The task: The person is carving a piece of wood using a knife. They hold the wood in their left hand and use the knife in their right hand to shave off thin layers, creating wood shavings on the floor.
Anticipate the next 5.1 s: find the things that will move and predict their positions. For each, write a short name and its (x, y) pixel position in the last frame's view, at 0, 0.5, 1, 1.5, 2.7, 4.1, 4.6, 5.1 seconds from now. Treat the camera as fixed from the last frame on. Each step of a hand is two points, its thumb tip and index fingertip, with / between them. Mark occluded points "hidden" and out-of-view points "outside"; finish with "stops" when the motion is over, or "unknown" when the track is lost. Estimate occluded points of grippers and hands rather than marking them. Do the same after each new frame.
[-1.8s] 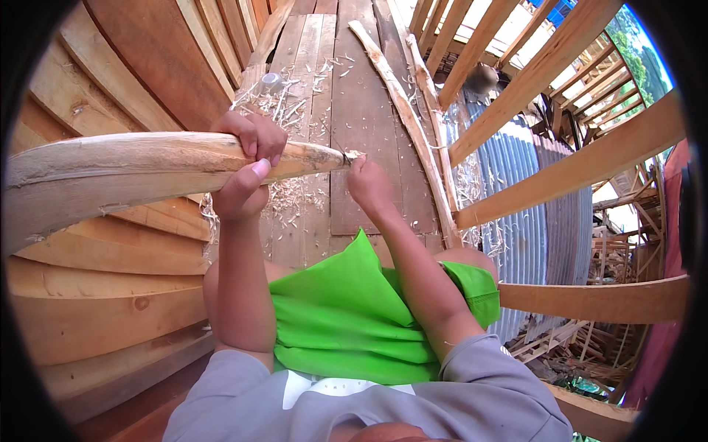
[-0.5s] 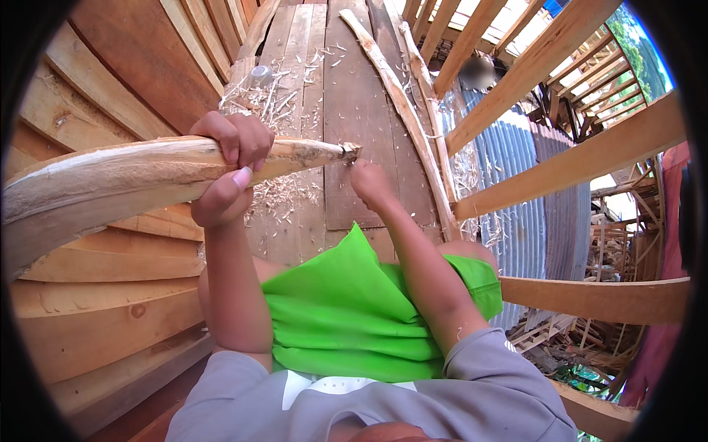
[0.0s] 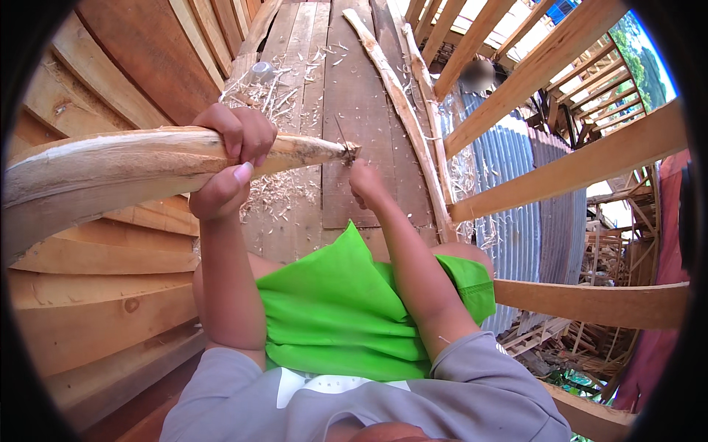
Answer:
long tapered piece of wood: (188, 157) (176, 151) (183, 153) (196, 153) (192, 154) (194, 136) (183, 147) (174, 153)
knife with thin metal blade: (345, 144) (341, 143) (310, 138) (333, 150) (312, 143) (336, 143) (328, 146) (314, 146)
left hand: (242, 171)/(226, 150) (193, 185)/(208, 103) (225, 133)/(202, 123) (222, 137)/(198, 122) (215, 126)/(197, 121) (229, 112)/(206, 107) (219, 126)/(199, 119) (213, 128)/(192, 122)
right hand: (360, 164)/(354, 183) (355, 165)/(355, 181) (334, 147)/(333, 166) (350, 157)/(346, 177) (334, 150)/(327, 173) (352, 150)/(346, 168) (343, 158)/(336, 182) (334, 155)/(325, 177)

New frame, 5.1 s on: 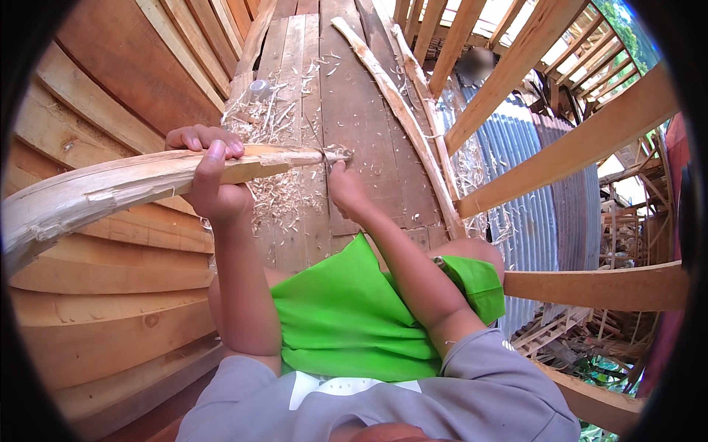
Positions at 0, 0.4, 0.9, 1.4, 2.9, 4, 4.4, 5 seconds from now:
long tapered piece of wood: (183, 171) (186, 165) (187, 162) (191, 121) (178, 132) (182, 127) (181, 131) (177, 134)
knife with thin metal blade: (323, 154) (327, 150) (390, 129) (410, 165) (334, 189) (337, 188) (317, 194) (323, 197)
left hand: (217, 146)/(197, 141) (223, 140)/(204, 134) (228, 131)/(205, 129) (258, 97)/(231, 94) (243, 100)/(215, 107) (254, 94)/(224, 105) (254, 99)/(223, 107) (247, 99)/(219, 111)
right hand: (344, 162)/(336, 184) (346, 149)/(347, 173) (397, 144)/(399, 158) (400, 193)/(411, 182) (336, 217)/(339, 216) (340, 207)/(341, 197) (331, 219)/(326, 203) (328, 239)/(336, 213)

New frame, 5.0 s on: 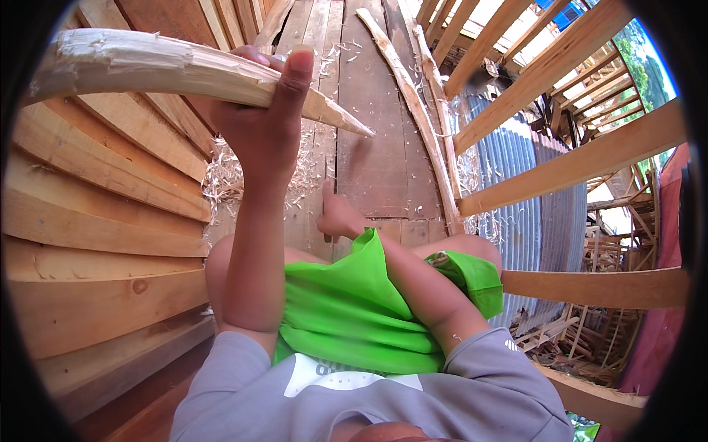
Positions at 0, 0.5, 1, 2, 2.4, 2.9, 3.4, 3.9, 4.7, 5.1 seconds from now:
long tapered piece of wood: (221, 75) (226, 77) (237, 70) (239, 72) (252, 76) (254, 76) (243, 80) (253, 82) (261, 85) (252, 81)
knife with thin metal blade: (326, 179) (337, 177) (336, 188) (357, 167) (365, 160) (393, 153) (384, 144) (383, 136) (347, 154) (347, 148)
left hand: (309, 55)/(271, 62) (310, 56)/(272, 64) (336, 70)/(289, 58) (328, 65)/(285, 59) (345, 74)/(296, 62) (349, 77)/(299, 61) (332, 73)/(282, 64) (347, 80)/(293, 63) (355, 85)/(304, 63) (359, 82)/(302, 64)
right hand: (327, 220)/(336, 197) (340, 213)/(342, 205) (352, 202)/(346, 195) (395, 179)/(397, 180) (379, 173)/(376, 168) (391, 179)/(401, 168) (387, 172)/(389, 163) (389, 164)/(393, 152) (360, 166)/(357, 158) (356, 178)/(353, 158)

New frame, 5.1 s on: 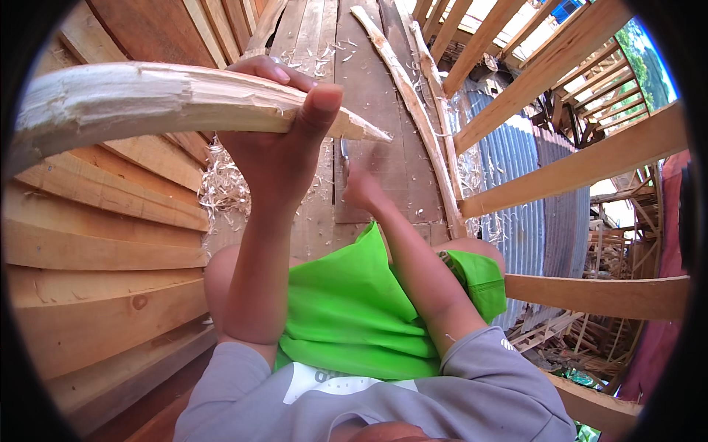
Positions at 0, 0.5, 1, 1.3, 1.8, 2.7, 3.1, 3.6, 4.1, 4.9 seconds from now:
long tapered piece of wood: (227, 99) (225, 99) (218, 99) (217, 93) (217, 88) (220, 91) (219, 89) (222, 90) stops
knife with thin metal blade: (344, 151) (333, 154) (338, 155) (320, 174) (319, 164) (332, 168) (332, 184) (311, 183) (325, 192) (294, 201)
left hand: (342, 93)/(281, 76) (335, 87)/(282, 72) (329, 87)/(275, 76) (326, 84)/(279, 74) (327, 82)/(278, 75) (323, 83)/(281, 77) (327, 81)/(280, 77) (325, 80)/(282, 77) stops
right hand: (354, 182)/(351, 161) (345, 163)/(346, 147) (337, 177)/(344, 150) (333, 197)/(334, 169) (326, 211)/(328, 178) (324, 221)/(333, 185) (329, 230)/(335, 198) (316, 229)/(320, 194) (310, 240)/(316, 212) (309, 229)/(297, 198)

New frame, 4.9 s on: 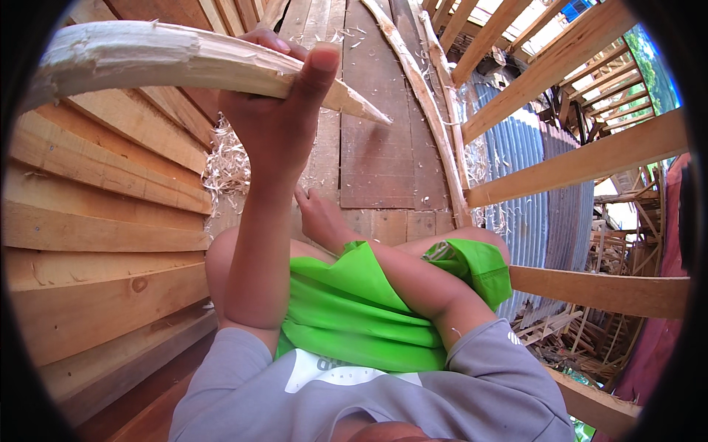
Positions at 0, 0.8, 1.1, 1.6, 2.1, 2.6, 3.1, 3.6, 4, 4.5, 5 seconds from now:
long tapered piece of wood: (234, 64) (234, 61) (234, 62) (234, 62) (234, 64) (228, 64) (230, 63) (230, 64) (217, 66) (196, 83) (172, 104)
knife with thin metal blade: (298, 185) (335, 171) (328, 162) (329, 174) (314, 176) (321, 163) (326, 149) (330, 156) (318, 182) (403, 171) (406, 100)
right hand: (313, 213)/(301, 182) (325, 212)/(325, 182) (315, 214)/(320, 183) (316, 218)/(326, 188) (307, 223)/(316, 190) (330, 210)/(327, 174) (326, 201)/(329, 168) (326, 200)/(328, 170) (345, 196)/(337, 185) (422, 173)/(434, 180) (416, 132)/(416, 134)

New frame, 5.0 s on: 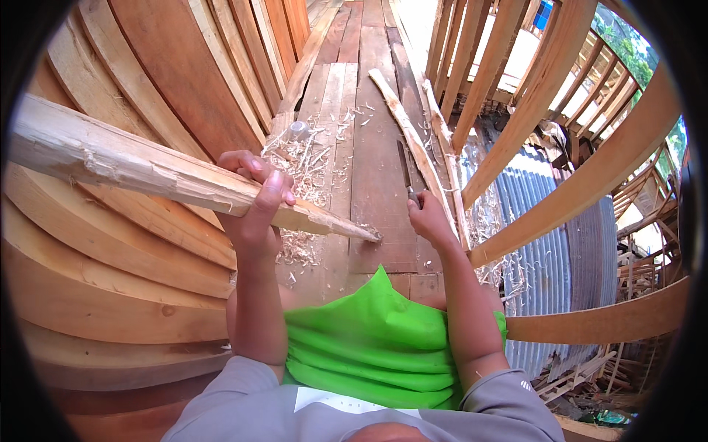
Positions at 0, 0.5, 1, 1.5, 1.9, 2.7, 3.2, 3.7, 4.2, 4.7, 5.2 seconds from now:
long tapered piece of wood: (210, 188) (222, 181) (219, 154) (225, 179) (230, 185) (240, 190) (247, 192) (239, 195) (240, 194) (245, 191) (236, 188)
knife with thin metal blade: (406, 173) (365, 186) (338, 194) (348, 210) (336, 210) (358, 214) (352, 207) (334, 214) (338, 211) (363, 215) (348, 202)
left hand: (280, 178)/(256, 167) (288, 161)/(258, 155) (298, 175)/(258, 134) (265, 166)/(267, 166) (253, 162)/(259, 166) (245, 164)/(256, 167) (258, 171)/(267, 171) (249, 174)/(258, 174) (247, 172)/(257, 176) (255, 169)/(264, 172) (250, 161)/(257, 169)
right hand: (415, 202)/(417, 204) (354, 232)/(371, 216) (344, 231)/(350, 224) (352, 221)/(357, 225) (350, 223)/(347, 244) (372, 214)/(369, 235) (372, 217)/(370, 239) (356, 212)/(358, 237) (352, 210)/(352, 236) (374, 217)/(370, 234) (368, 214)/(365, 235)

